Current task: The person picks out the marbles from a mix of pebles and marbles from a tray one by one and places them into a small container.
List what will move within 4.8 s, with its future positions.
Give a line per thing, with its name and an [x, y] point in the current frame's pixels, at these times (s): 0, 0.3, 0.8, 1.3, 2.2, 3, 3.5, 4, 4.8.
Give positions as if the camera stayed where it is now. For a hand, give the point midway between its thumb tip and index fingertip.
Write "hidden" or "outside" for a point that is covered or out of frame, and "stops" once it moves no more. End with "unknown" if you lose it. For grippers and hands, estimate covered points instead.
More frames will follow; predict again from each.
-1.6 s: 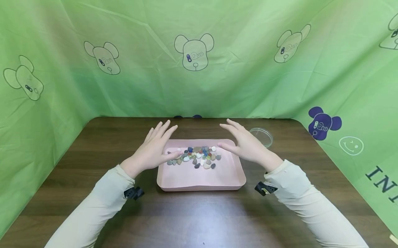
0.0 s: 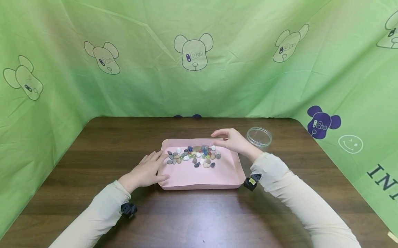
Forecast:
green glass marble: hidden hidden hidden hidden hidden [203, 155] [203, 154] [203, 152] [206, 147]
right hand: [223, 139] [221, 141] [219, 143] [218, 143] [216, 149] [214, 156] [214, 156] [214, 152] [216, 146]

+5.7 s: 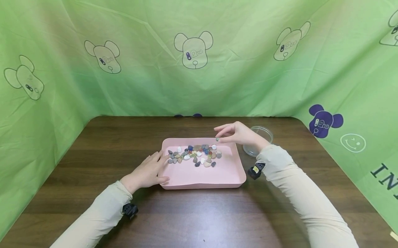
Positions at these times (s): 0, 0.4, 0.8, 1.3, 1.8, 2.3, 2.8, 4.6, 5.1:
green glass marble: [217, 140] [224, 138] [234, 136] [242, 134] [253, 132] [260, 130] hidden hidden hidden
right hand: [228, 139] [234, 138] [244, 135] [253, 134] [264, 130] [270, 129] [272, 130] [236, 127] [227, 130]

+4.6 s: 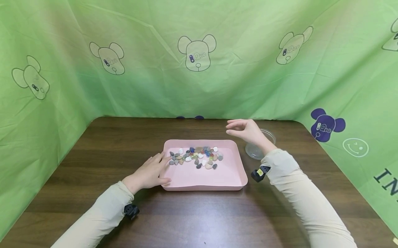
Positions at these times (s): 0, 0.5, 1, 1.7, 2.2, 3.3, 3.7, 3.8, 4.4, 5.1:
right hand: [237, 129] [228, 132] [223, 137] [223, 146] [222, 149] stops

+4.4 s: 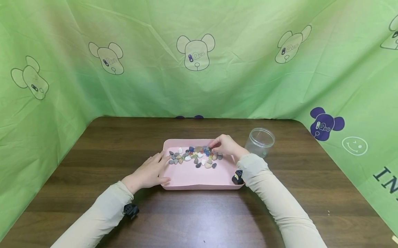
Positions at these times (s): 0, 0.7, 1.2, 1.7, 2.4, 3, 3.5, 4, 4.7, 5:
clear glass marble: hidden [210, 149] [210, 149] [210, 149] [208, 146] [209, 144] [210, 141] [214, 139] [225, 137] [231, 136]
right hand: [221, 149] [222, 150] [222, 149] [221, 149] [219, 146] [220, 143] [221, 140] [224, 137] [235, 135] [241, 133]

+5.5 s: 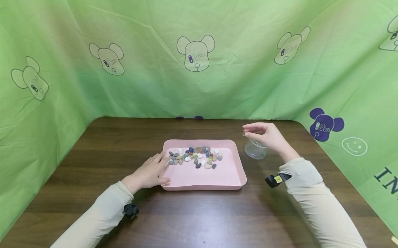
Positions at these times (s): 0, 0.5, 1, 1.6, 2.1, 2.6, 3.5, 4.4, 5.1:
clear glass marble: [244, 134] [254, 132] [263, 132] hidden hidden hidden hidden hidden hidden
right hand: [254, 131] [264, 130] [272, 130] [277, 132] [280, 133] [269, 127] [237, 130] [223, 136] [222, 139]

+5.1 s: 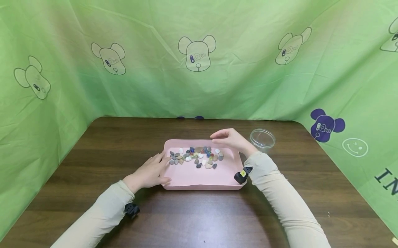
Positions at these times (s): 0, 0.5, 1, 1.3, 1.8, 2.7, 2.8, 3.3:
right hand: [222, 139] [222, 145] [222, 151] [222, 153] stops

